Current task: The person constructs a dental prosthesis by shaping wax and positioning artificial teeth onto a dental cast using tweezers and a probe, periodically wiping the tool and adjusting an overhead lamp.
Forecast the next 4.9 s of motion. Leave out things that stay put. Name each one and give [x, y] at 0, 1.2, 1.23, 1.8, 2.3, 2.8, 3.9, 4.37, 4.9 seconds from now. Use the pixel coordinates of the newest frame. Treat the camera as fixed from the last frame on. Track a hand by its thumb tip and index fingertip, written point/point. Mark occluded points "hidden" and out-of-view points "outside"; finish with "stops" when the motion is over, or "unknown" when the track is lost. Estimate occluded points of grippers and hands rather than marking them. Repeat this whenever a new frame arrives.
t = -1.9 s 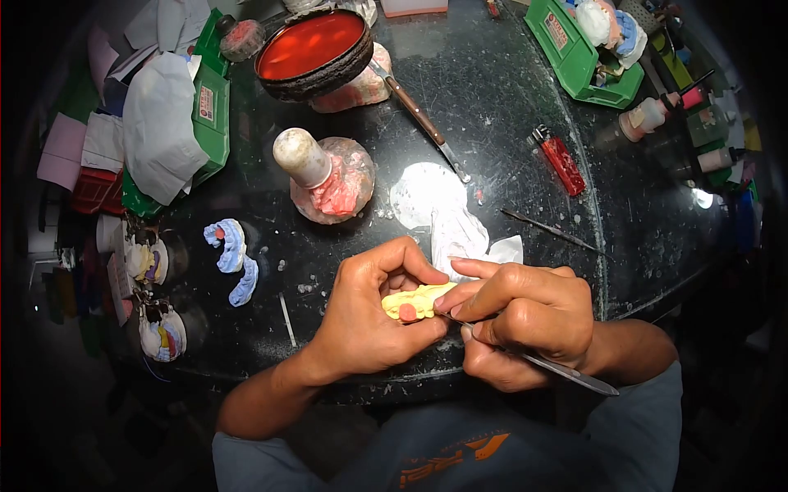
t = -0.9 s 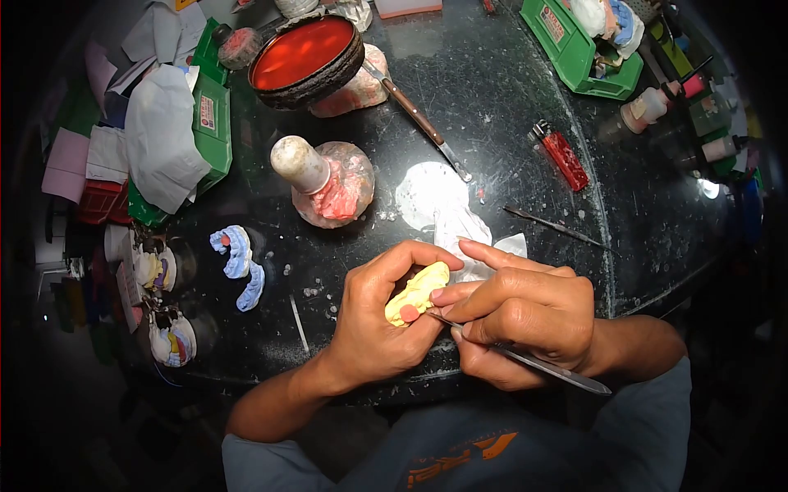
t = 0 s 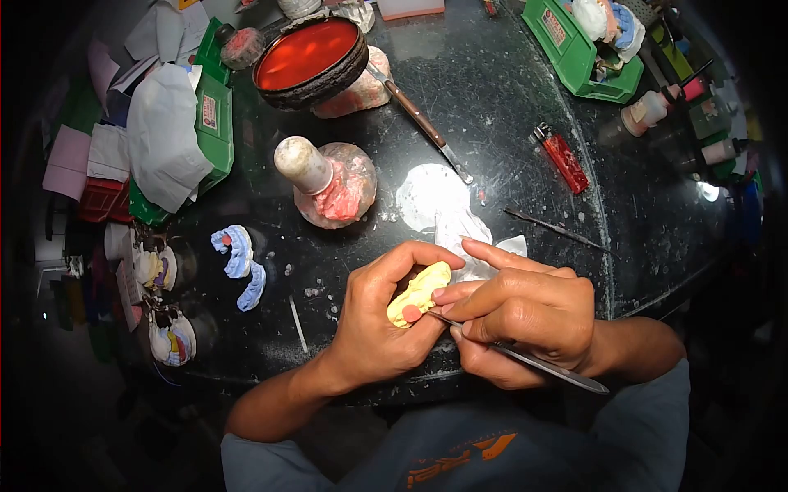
left hand: [444, 304]/[452, 267] [446, 304]/[452, 268] [447, 304]/[452, 269] [444, 305]/[452, 269] [441, 307]/[450, 268] [455, 298]/[449, 264] [447, 310]/[428, 243] stops
right hand: [462, 330]/[475, 333] [453, 342]/[474, 338] [452, 342]/[474, 339] [454, 344]/[479, 341] [453, 343]/[474, 338] [467, 336]/[481, 338] [456, 345]/[481, 338] stops

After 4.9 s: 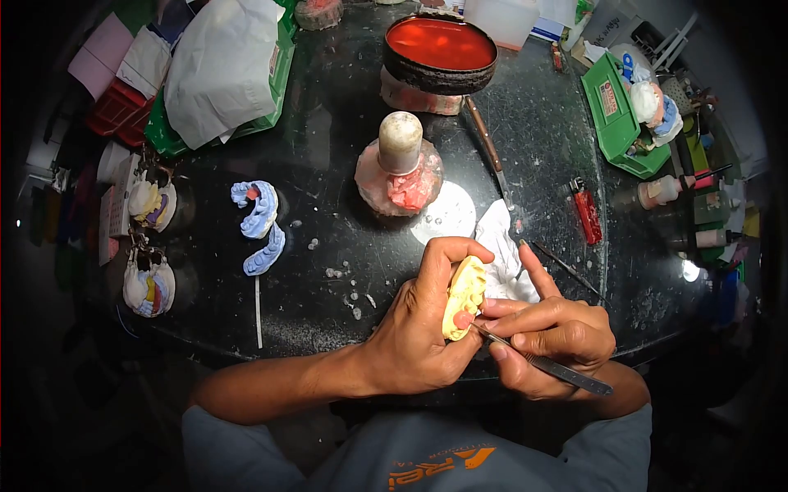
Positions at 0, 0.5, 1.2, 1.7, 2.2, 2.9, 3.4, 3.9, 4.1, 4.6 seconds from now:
yellow dental cast with pink wax: [464, 298] [464, 297] [464, 297] [463, 297] [462, 297] [468, 297] [468, 299] [471, 297] [473, 298] [486, 301]
flat-handled metal wax carving tool: [542, 363] [544, 362] [544, 361] [543, 361] [543, 363] [555, 352] [544, 362] [552, 361] [553, 361] [562, 359]
left hand: [478, 323]/[478, 257] [475, 321]/[478, 254] [478, 320]/[479, 253] [475, 321]/[477, 254] [478, 318]/[477, 252] [460, 347]/[505, 273] [455, 348]/[508, 282] [441, 345]/[510, 279] [430, 337]/[504, 281] [467, 352]/[506, 272]
right hand: [490, 352]/[514, 347] [491, 351]/[514, 347] [490, 347]/[514, 346] [490, 348]/[511, 349] [490, 347]/[515, 348] [504, 333]/[526, 334] [493, 335]/[513, 326] [504, 328]/[524, 325] [505, 328]/[524, 326] [510, 331]/[531, 327]

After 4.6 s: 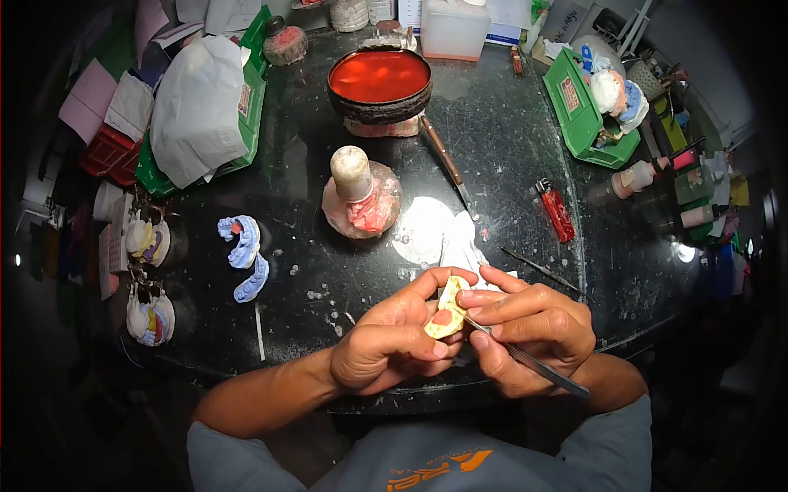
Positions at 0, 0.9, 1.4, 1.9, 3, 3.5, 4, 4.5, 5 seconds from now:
flat-handled metal wax carving tool: [526, 358] [525, 360] [526, 359] [525, 358] [528, 358] [527, 359] [529, 351] [538, 348] [544, 358]
right hand: [472, 335]/[489, 330] [470, 349]/[494, 343] [471, 347]/[493, 341] [471, 348]/[493, 339] [474, 346]/[496, 338] [471, 345]/[492, 339] [478, 342]/[501, 331] [483, 324]/[503, 320] [497, 334]/[513, 335]

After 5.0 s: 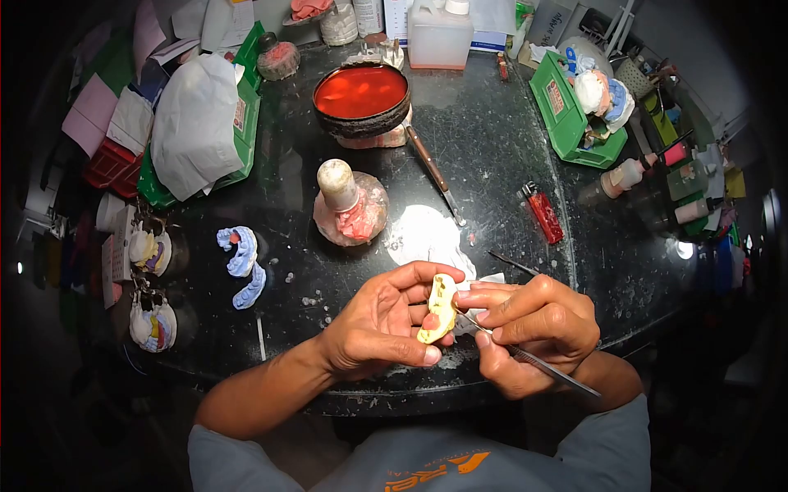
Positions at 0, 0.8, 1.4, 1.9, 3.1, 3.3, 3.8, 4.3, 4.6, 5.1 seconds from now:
flat-handled metal wax carving tool: [527, 355] [517, 362] [519, 358] [518, 356] [517, 354] [517, 353] [510, 369] stops
left hand: [424, 365]/[462, 275] [430, 369]/[459, 276] [431, 366]/[460, 274] [430, 365]/[459, 273] [432, 357]/[442, 262] [434, 353]/[441, 265] [433, 354]/[440, 255] stops
right hand: [480, 334]/[494, 334] [463, 348]/[481, 345] [465, 348]/[482, 344] [460, 345]/[478, 340] [467, 331]/[490, 331] [465, 332]/[488, 331] [455, 348]/[467, 340] [454, 350]/[465, 342] stops

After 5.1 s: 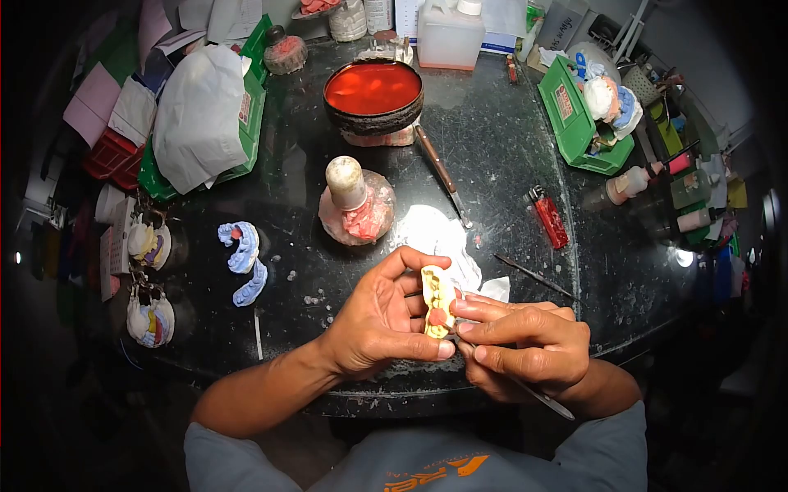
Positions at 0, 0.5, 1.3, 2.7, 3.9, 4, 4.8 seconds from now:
flat-handled metal wax carving tool: [511, 376] [509, 377] [513, 378] [514, 382] [498, 361] [498, 363] [516, 367]
right hand: [462, 354]/[471, 350] [463, 356]/[473, 352] [465, 356]/[476, 354] [462, 363]/[473, 356] [461, 335]/[476, 329] [462, 337]/[478, 336] [473, 339]/[488, 340]

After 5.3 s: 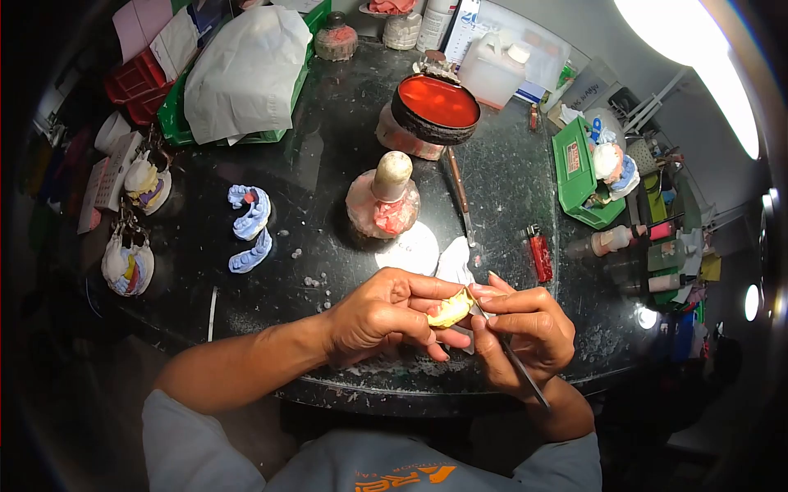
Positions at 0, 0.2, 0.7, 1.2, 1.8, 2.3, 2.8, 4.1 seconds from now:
yellow dental cast with pink wax: [451, 309] [445, 292] [436, 291] [433, 296] [430, 311] [433, 321] [434, 318] [429, 334]
flat-handled metal wax carving tool: [508, 352] [511, 351] [501, 360] [495, 373] [505, 363] [497, 375] [498, 370] [496, 378]
left hand: [438, 330]/[472, 291] [443, 314]/[469, 285] [447, 313]/[457, 294] [434, 320]/[455, 304] [429, 326]/[410, 336] [422, 340]/[413, 351] [430, 334]/[412, 349] [424, 342]/[418, 366]
right hand: [471, 321]/[489, 317] [472, 318]/[490, 315] [468, 327]/[483, 327] [459, 342]/[473, 341] [471, 336]/[485, 336] [460, 353]/[477, 351] [465, 348]/[480, 348] [453, 357]/[475, 359]

